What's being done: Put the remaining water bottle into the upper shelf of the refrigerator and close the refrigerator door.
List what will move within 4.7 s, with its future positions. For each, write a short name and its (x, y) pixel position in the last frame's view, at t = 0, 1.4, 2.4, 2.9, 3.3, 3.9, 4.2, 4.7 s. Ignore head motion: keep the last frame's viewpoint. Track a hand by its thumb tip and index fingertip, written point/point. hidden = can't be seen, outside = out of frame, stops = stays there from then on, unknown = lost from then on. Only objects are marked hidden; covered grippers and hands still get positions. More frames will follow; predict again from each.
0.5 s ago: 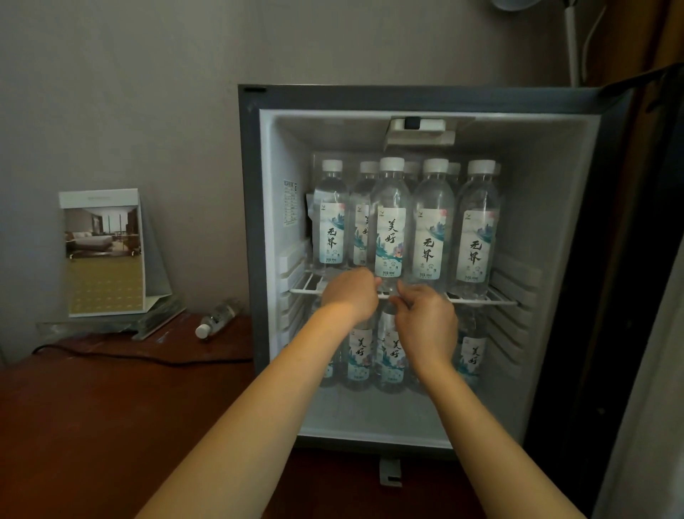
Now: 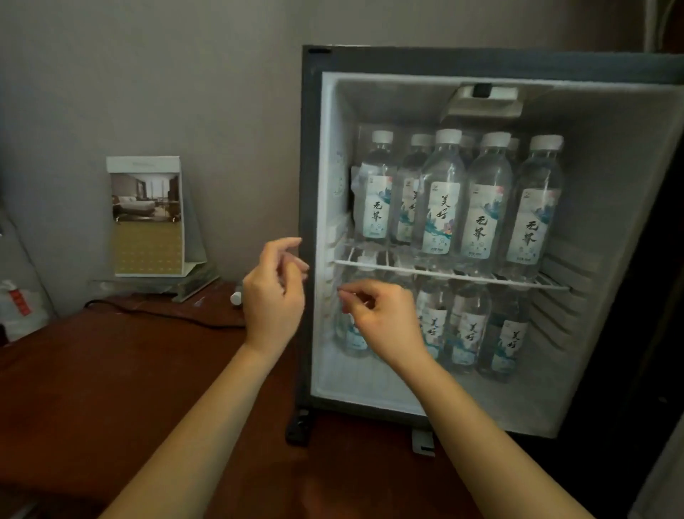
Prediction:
clear water bottle with white cap: (238, 295) (229, 284) (206, 322) (211, 368) (310, 359) (382, 204) (395, 198) (399, 198)
left hand: (288, 254)/(299, 238) (207, 321)/(190, 296) (231, 343)/(221, 334) (229, 406)/(226, 358) (310, 397)/(311, 343) (412, 253)/(369, 198) (417, 233)/(373, 187) (409, 246)/(373, 196)
right hand: (342, 292)/(335, 289) (226, 256)/(238, 251) (191, 282)/(209, 285) (217, 347)/(223, 338) (345, 288)/(336, 280) (388, 220)/(407, 191) (392, 207)/(420, 185) (392, 214)/(419, 196)

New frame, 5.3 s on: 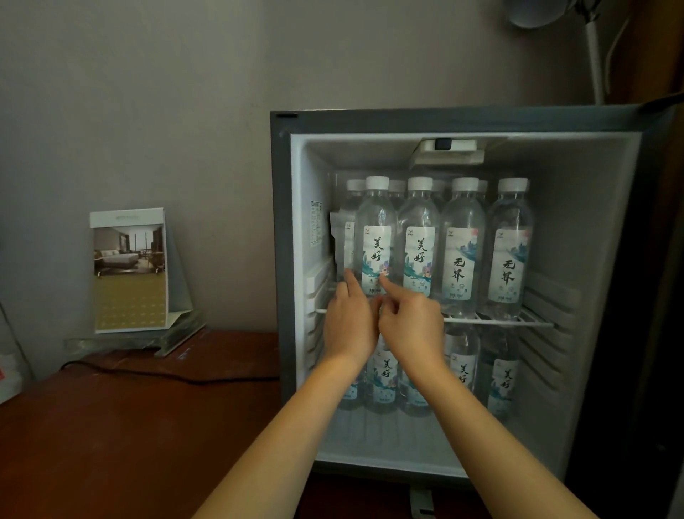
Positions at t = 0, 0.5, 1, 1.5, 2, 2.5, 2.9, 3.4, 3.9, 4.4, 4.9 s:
dark gray mini fridge door: outside outside outside outside outside outside outside hidden outside (464, 358) (463, 312)
left hand: (379, 290)/(345, 261) (375, 291)/(345, 246) (379, 314)/(357, 267) (531, 411)/(535, 363) outside outside unknown
right hand: (390, 297)/(380, 271) (385, 298)/(377, 273) (421, 311)/(408, 289) (616, 397)/(630, 433) unknown

